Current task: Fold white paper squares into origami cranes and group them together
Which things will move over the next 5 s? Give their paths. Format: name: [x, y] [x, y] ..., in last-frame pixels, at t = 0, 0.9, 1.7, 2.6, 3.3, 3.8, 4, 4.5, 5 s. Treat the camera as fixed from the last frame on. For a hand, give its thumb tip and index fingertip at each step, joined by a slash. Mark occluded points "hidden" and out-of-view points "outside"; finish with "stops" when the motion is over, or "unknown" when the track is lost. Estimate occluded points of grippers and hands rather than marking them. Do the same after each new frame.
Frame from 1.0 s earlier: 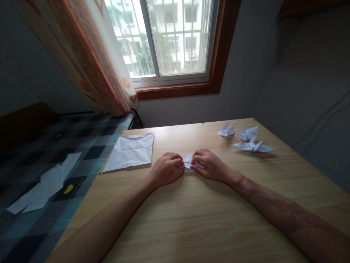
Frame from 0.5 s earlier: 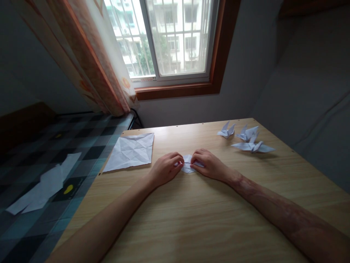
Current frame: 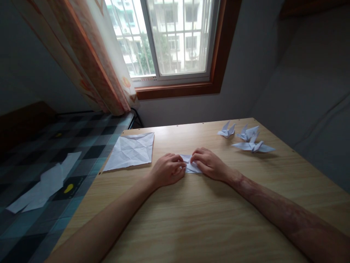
left hand: [185, 170]/[187, 168] [180, 162]/[185, 163] [184, 167]/[185, 168] [182, 165]/[184, 163] [182, 166]/[187, 166] [185, 167]/[186, 159] [185, 167]/[186, 162] [184, 168]/[184, 159] [184, 168]/[183, 162]
right hand: [195, 162]/[191, 165] [190, 166]/[187, 162] [191, 167]/[187, 167] [194, 162]/[187, 158] [193, 163]/[190, 163] [192, 164]/[191, 161] [191, 164]/[190, 158] [191, 166]/[189, 163] [192, 154]/[192, 156]

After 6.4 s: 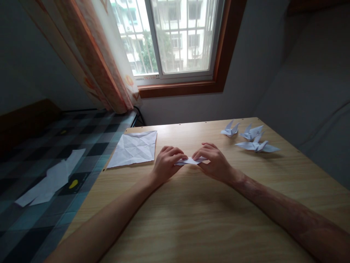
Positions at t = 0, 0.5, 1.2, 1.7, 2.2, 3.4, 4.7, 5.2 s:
left hand: [186, 161]/[187, 160] [189, 169]/[191, 166] [188, 166]/[190, 166] [190, 170]/[191, 170] [187, 167]/[191, 167] [187, 169]/[188, 169] [184, 170]/[190, 170] [187, 169]/[189, 169]
right hand: [195, 160]/[195, 162] [200, 165]/[196, 165] [197, 164]/[197, 163] [197, 165]/[193, 159] [198, 163]/[195, 161] [194, 166]/[193, 167] stops

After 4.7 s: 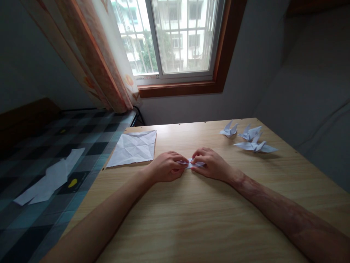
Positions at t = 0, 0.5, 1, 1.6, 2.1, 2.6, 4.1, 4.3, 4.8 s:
partly folded white paper crane: [190, 164] [189, 165] [190, 165] [189, 164] [190, 165] [189, 164] [190, 164] [190, 165] [188, 155]
left hand: [183, 170]/[189, 170] [186, 168]/[188, 169] [185, 167]/[187, 167] [186, 162]/[187, 165] [187, 164]/[188, 165] [187, 164]/[188, 166] [186, 165]/[187, 165] [186, 164]/[187, 165] [182, 158]/[179, 145]
right hand: [192, 168]/[193, 166] [192, 168]/[190, 167] [193, 167]/[190, 166] [193, 162]/[192, 164] [192, 164]/[195, 165] [191, 163]/[194, 165] [193, 165]/[194, 163] [192, 164]/[193, 164] [196, 156]/[193, 151]

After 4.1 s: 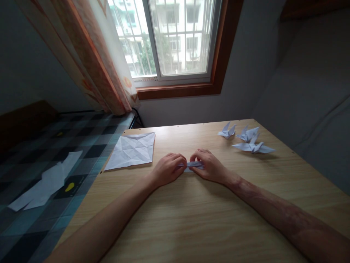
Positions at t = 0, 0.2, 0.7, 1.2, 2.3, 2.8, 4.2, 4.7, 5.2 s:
partly folded white paper crane: [189, 166] [189, 167] [187, 157] [187, 159] [188, 162] [189, 161] [191, 156] [191, 160] [191, 160]
left hand: [185, 167]/[186, 167] [185, 166]/[186, 167] [181, 160]/[178, 147] [187, 158]/[179, 156] [190, 160]/[187, 164] [190, 162]/[184, 159] [195, 176]/[194, 168] [194, 167]/[191, 173] [194, 166]/[191, 172]
right hand: [192, 167]/[193, 164] [191, 166]/[192, 166] [195, 157]/[192, 153] [191, 159]/[189, 158] [189, 163]/[190, 163] [189, 163]/[193, 162] [193, 158]/[199, 153] [191, 160]/[195, 147] [192, 160]/[194, 141]

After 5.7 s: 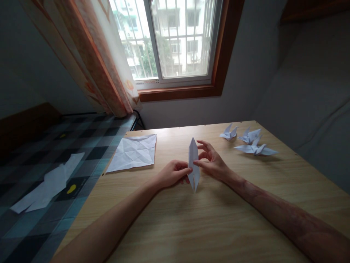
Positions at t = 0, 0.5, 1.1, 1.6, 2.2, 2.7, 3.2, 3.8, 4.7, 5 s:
left hand: [196, 170]/[193, 177] [196, 169]/[194, 174] [194, 174]/[193, 176] [194, 163]/[193, 169] [194, 165]/[195, 167] [193, 165]/[191, 169] [191, 163]/[187, 160] [190, 161]/[187, 153] [192, 162]/[191, 168] [189, 160]/[186, 170]
right hand: [194, 163]/[196, 144] [194, 162]/[194, 146] [194, 160]/[196, 145] [195, 162]/[190, 161] [196, 162]/[189, 152] [193, 167]/[187, 156] [193, 162]/[193, 158] [194, 162]/[190, 156] [193, 164]/[198, 174] [193, 166]/[197, 175]

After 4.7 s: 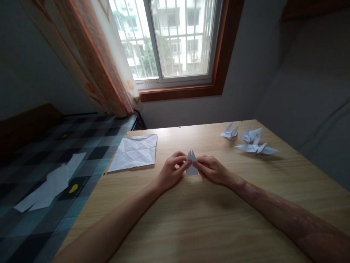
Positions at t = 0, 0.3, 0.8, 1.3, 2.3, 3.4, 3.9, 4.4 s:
left hand: [192, 162]/[192, 167] [190, 159]/[186, 170] [192, 163]/[187, 171] [194, 167]/[189, 174] [194, 165]/[189, 171] stops
right hand: [193, 163]/[199, 173] [194, 165]/[197, 175] [192, 166]/[196, 175] [195, 160]/[203, 170] [197, 160]/[200, 162] [196, 159]/[197, 161] [196, 160]/[197, 158] [194, 163]/[195, 160]

